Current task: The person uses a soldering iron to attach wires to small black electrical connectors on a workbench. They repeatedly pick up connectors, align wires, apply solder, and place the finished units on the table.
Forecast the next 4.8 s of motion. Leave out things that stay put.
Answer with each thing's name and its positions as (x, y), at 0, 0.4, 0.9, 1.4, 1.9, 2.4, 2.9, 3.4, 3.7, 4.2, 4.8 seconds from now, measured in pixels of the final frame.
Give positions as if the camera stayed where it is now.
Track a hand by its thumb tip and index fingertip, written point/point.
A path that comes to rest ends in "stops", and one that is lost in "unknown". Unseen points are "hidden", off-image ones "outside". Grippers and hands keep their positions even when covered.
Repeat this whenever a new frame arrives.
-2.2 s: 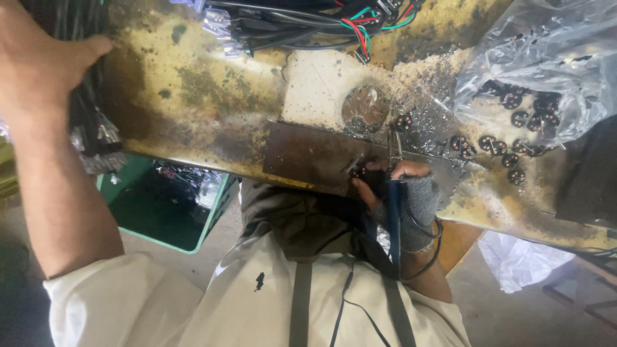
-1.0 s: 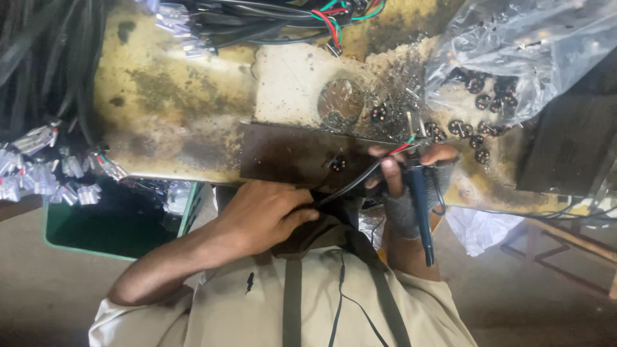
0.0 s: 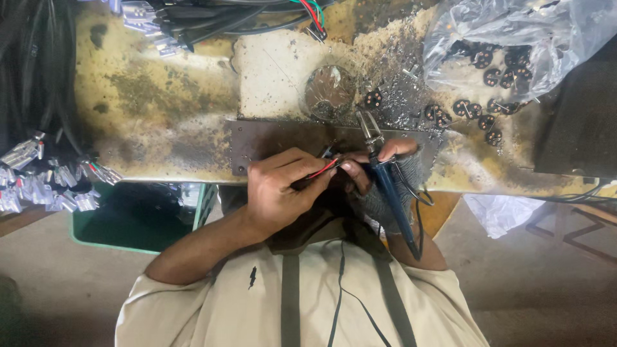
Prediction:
blue-handled soldering iron: (383, 175) (385, 177) (368, 186) (365, 182) (372, 221) (377, 223) (380, 227) (394, 224) (390, 221) (389, 200) (375, 185)
black cable with red and green wires: (305, 179) (295, 132) (299, 174) (305, 176) (311, 174) (315, 172) (316, 172) (318, 173) (321, 173) (318, 171) (309, 169)
left hand: (328, 169)/(323, 163) (309, 122)/(304, 118) (319, 162)/(313, 160) (324, 168)/(318, 165) (328, 167)/(319, 165) (331, 167)/(321, 162) (330, 167)/(320, 165) (332, 169)/(320, 166) (332, 169)/(324, 162) (327, 168)/(319, 163) (323, 171)/(319, 158)
right hand: (347, 159)/(349, 157) (346, 166)/(377, 160) (342, 173)/(369, 160) (338, 184)/(362, 164) (359, 199)/(375, 197) (362, 197)/(375, 195) (375, 205)/(389, 203) (378, 200)/(385, 199) (374, 197)/(383, 191) (367, 188)/(374, 180) (337, 176)/(376, 168)

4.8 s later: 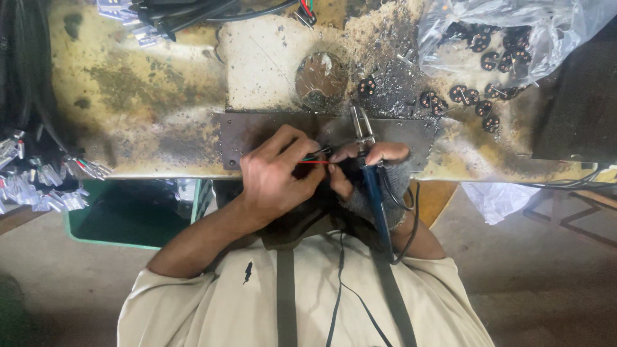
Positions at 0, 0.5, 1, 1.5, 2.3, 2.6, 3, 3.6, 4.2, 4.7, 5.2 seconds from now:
blue-handled soldering iron: (371, 175) (377, 164) (375, 170) (374, 167) (347, 172) (349, 171) (356, 174) (378, 210) (383, 208) (387, 207) (378, 214)
black cable with red and green wires: (304, 160) (322, 156) (320, 157) (300, 133) (309, 155) (287, 168) (299, 164) (307, 160) stops
small round black connector: (325, 152) (333, 150) (328, 144) (323, 137) (313, 146) (311, 150) (313, 149) stops
left hand: (318, 162)/(314, 149) (322, 162)/(319, 150) (321, 158)/(315, 154) (308, 128)/(303, 127) (310, 158)/(305, 156) (310, 169)/(308, 167) (311, 161)/(307, 150) (322, 158)/(313, 154) stops
right hand: (333, 167)/(372, 158) (339, 151)/(376, 139) (333, 156)/(348, 153) (333, 148)/(343, 151) (316, 166)/(340, 157) (319, 172)/(344, 155) (331, 166)/(352, 157) (362, 186)/(375, 180) (365, 189)/(376, 183) (369, 190)/(377, 184) (369, 183)/(373, 186)

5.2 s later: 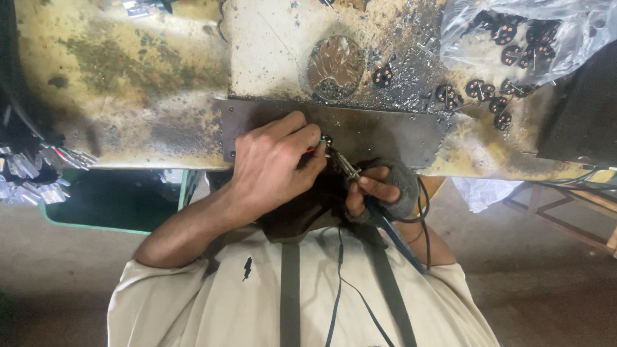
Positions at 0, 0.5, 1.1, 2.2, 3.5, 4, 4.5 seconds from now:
blue-handled soldering iron: (374, 204) (378, 201) (424, 153) (446, 143) (381, 157) (396, 152) (378, 162)
black cable with red and green wires: (310, 150) (310, 150) (311, 145) (318, 144) (323, 139) hidden hidden
small round black connector: (326, 142) (326, 140) (326, 137) (331, 134) (334, 131) hidden hidden
small round black connector: hidden hidden hidden hidden hidden (353, 131) (334, 136)
left hand: (320, 149)/(310, 146) (322, 147)/(310, 145) (321, 143)/(312, 140) (326, 141)/(316, 138) (328, 141)/(315, 136) (227, 17)/outside outside
right hand: (366, 173)/(370, 176) (363, 179)/(378, 173) (390, 126)/(407, 117) (422, 101)/(446, 86) (344, 136)/(384, 128) (364, 133)/(400, 128) (339, 146)/(377, 139)

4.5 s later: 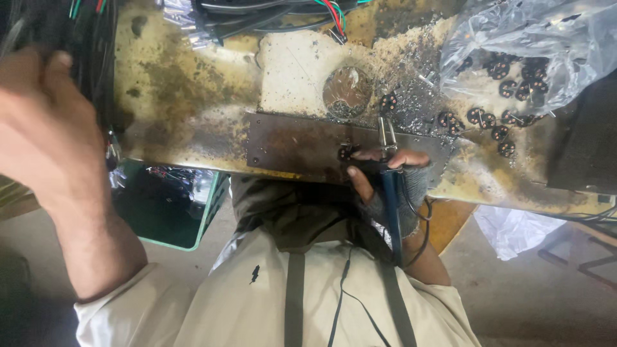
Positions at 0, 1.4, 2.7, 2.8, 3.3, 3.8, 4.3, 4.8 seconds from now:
blue-handled soldering iron: (390, 185) (400, 177) (401, 192) (396, 191) (371, 187) (398, 210) (389, 228) (394, 231)
black cable with red and green wires: hidden (321, 178) (314, 179) (312, 174) (324, 130) (320, 174) (329, 170) (333, 170)
left hand: (65, 87)/(58, 85) (330, 178)/(340, 168) (342, 169)/(337, 163) (337, 160)/(332, 154) (333, 130)/(323, 126) (338, 168)/(333, 167) (344, 171)/(335, 163) (346, 170)/(336, 163)
right hand: (354, 168)/(390, 164) (364, 168)/(399, 152) (356, 169)/(360, 170) (359, 168)/(370, 170) (343, 173)/(361, 172) (376, 185)/(401, 176) (380, 201)/(387, 200) (382, 210)/(395, 209)

